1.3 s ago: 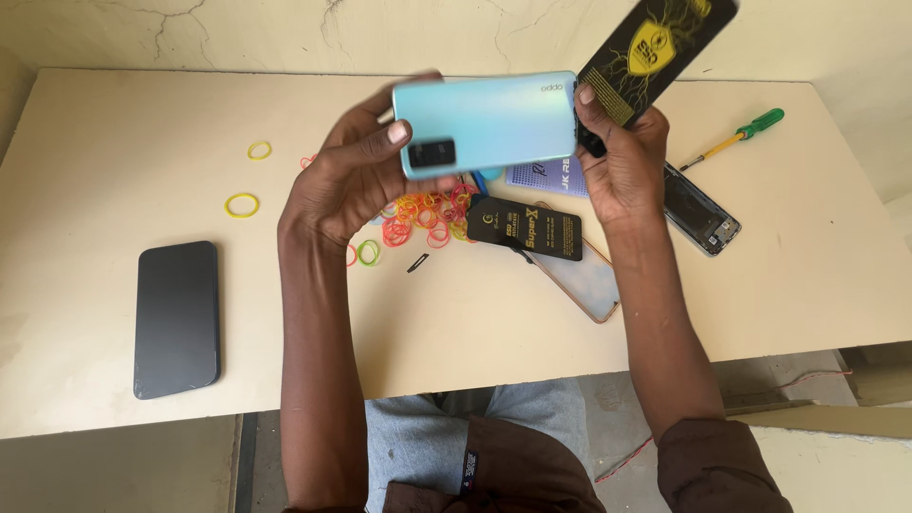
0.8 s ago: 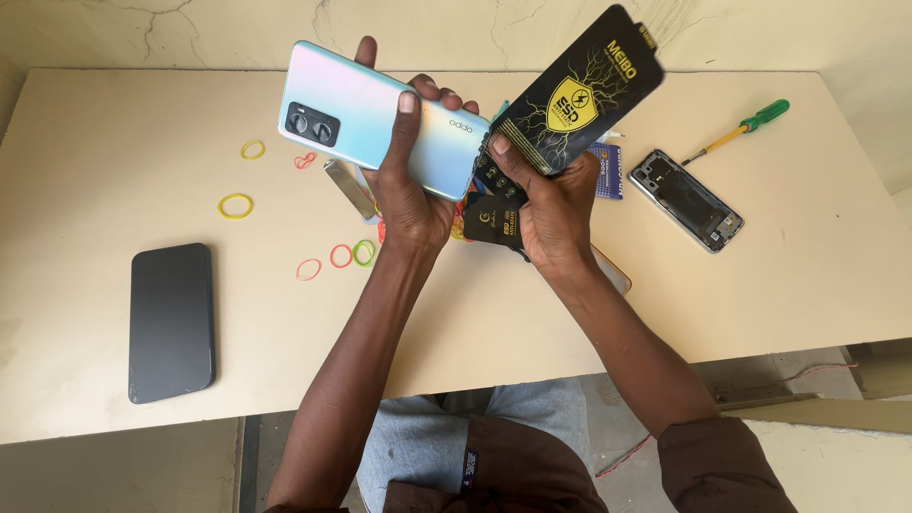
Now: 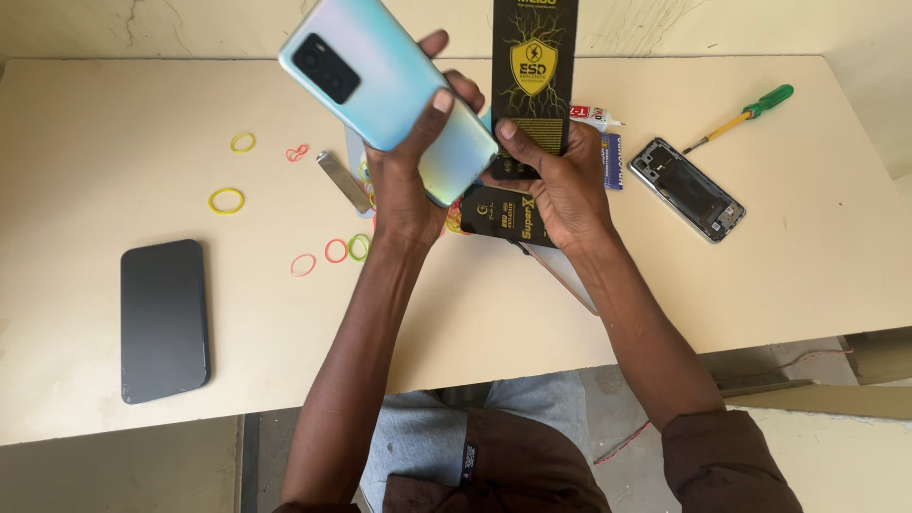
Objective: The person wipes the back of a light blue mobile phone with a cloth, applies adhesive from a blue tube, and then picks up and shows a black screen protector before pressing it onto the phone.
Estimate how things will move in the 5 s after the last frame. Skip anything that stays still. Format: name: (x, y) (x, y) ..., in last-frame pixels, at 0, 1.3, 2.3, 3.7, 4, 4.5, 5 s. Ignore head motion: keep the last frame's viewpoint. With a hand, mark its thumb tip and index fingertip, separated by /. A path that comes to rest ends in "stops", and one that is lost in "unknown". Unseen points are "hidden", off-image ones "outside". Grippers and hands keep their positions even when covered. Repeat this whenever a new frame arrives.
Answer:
light blue Oppo phone: (388, 97) (390, 96) (473, 152) (467, 225) (471, 215) (486, 197) (469, 177)
black screen protector with yellow ESD shield: (533, 74) (524, 67) (587, 48) (549, 64) (548, 55) (572, 42) (568, 44)
left hand: (452, 97)/(433, 37) (440, 89)/(409, 33) (498, 128)/(474, 46) (521, 206)/(515, 195) (521, 187)/(517, 190) (515, 130)/(530, 121) (421, 88)/(500, 74)
right hand: (506, 125)/(501, 128) (504, 145)/(506, 151) (530, 111)/(529, 120) (529, 154)/(542, 146) (522, 138)/(536, 137) (543, 98)/(550, 111) (516, 125)/(517, 134)

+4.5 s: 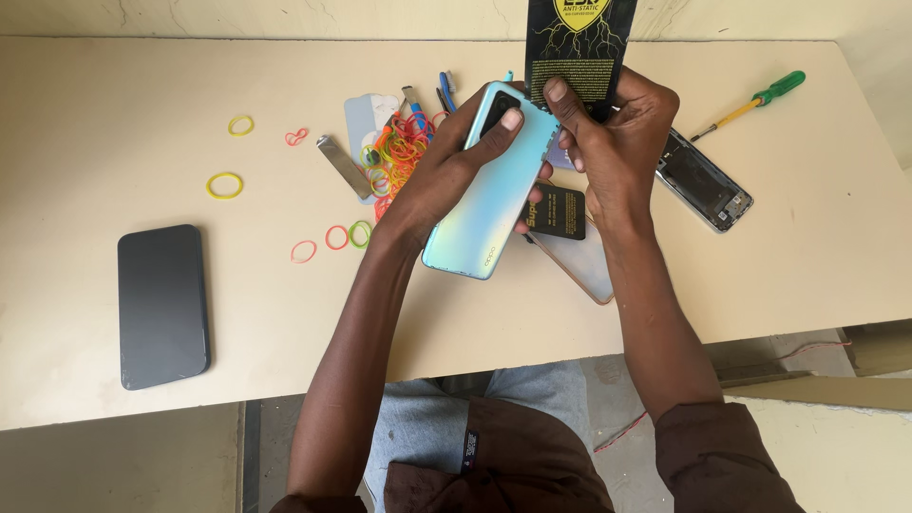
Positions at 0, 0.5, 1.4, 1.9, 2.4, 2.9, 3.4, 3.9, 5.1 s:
light blue Oppo phone: (489, 182) (472, 161) (475, 157) (468, 149) (433, 143) (446, 134) (453, 141) (446, 142) (451, 92)
black screen protector with yellow ESD shield: (579, 21) (574, 25) (566, 31) (547, 9) (470, 30) (573, 35) hidden hidden hidden
left hand: (520, 113)/(534, 104) (423, 68)/(503, 56) (417, 52)/(497, 54) (393, 54)/(476, 38) (359, 68)/(411, 22) (353, 61)/(406, 24) (349, 71)/(426, 36) (350, 72)/(430, 56) (451, 69)/(378, 25)
right hand: (547, 81)/(554, 94) (520, 108)/(520, 118) (505, 135)/(514, 124) (492, 125)/(499, 123) (462, 152)/(460, 162) (573, 99)/(583, 114) (480, 148)/(494, 113) (491, 129)/(490, 102) (483, 141)/(482, 101)

